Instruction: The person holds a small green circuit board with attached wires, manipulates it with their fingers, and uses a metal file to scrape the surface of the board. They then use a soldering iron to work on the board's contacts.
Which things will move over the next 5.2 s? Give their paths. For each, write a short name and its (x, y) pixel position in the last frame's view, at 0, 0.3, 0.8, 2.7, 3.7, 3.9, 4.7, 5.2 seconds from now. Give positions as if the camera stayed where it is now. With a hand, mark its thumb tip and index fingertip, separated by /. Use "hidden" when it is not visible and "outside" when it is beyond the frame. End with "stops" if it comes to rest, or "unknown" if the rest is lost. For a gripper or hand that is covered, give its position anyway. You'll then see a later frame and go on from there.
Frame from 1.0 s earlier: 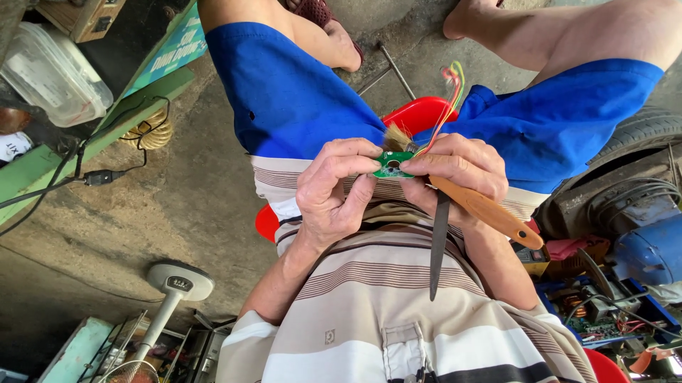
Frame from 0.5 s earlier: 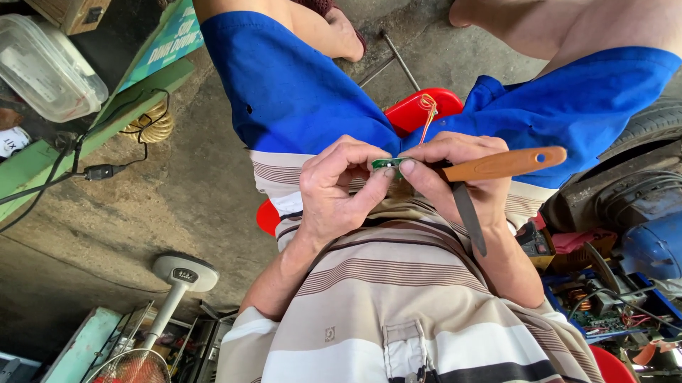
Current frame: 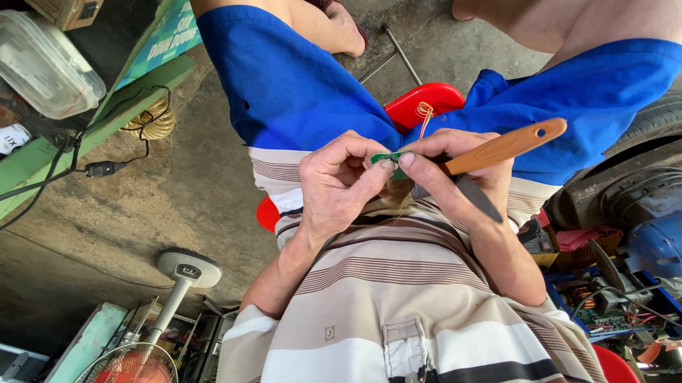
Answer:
small green circuit board with wires: (386, 160) (390, 162) (311, 107) (266, 76) (254, 88) (256, 86) (248, 83) (249, 92)
paintbrush with orange handle: (476, 159) (474, 148) (470, 59) hidden hidden hidden hidden hidden
flat metal file: (475, 196) (479, 171) (486, 22) hidden hidden hidden hidden hidden
left hand: (392, 162)/(389, 158) (388, 160)/(389, 154) (300, 114)/(306, 106) (258, 80)/(261, 74) (247, 97)/(243, 88) (248, 97)/(245, 89) (245, 94)/(240, 86) (246, 109)/(234, 79)
right hand: (400, 153)/(401, 157) (407, 140)/(403, 141) (476, 56)/(451, 72) unknown

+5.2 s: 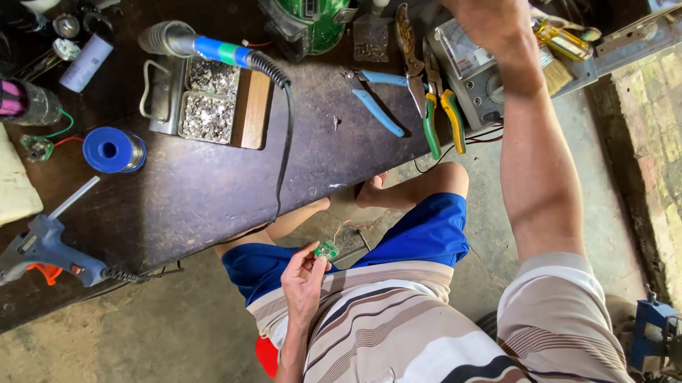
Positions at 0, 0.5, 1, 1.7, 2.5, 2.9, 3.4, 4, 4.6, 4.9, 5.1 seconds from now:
small green circuit board with wires: (326, 250) (335, 259) (343, 278) (337, 281) (341, 277) (334, 280) (336, 279) (359, 266) (355, 271) (348, 267) (350, 263)
blue-handled soldering iron: (220, 51) (220, 51) (220, 51) (220, 51) (220, 51) (220, 51) (220, 51) (177, 19) hidden hidden hidden
soldering iron stand with solder tray: (210, 102) (210, 102) (210, 102) (210, 102) (210, 102) (210, 102) (210, 102) (201, 53) (194, 32) stops
left hand: (323, 258)/(319, 243) (334, 275)/(323, 250) (339, 291)/(333, 264) (335, 275)/(333, 265) (336, 272)/(336, 266) (329, 275)/(327, 271) (267, 230)/(251, 227) (204, 103)/(170, 69) (97, 40)/(118, 41) (224, 258)/(220, 220) (180, 309)/(166, 285)
right hand: (549, 52)/(543, 34) (436, 218)/(437, 198) (348, 291)/(344, 260) (339, 293)/(337, 267) (340, 290)/(343, 263) (338, 287)/(336, 266) (340, 289)/(341, 265) (361, 279)/(366, 253) (356, 282)/(361, 257) (352, 281)/(354, 254) (355, 275)/(357, 248)

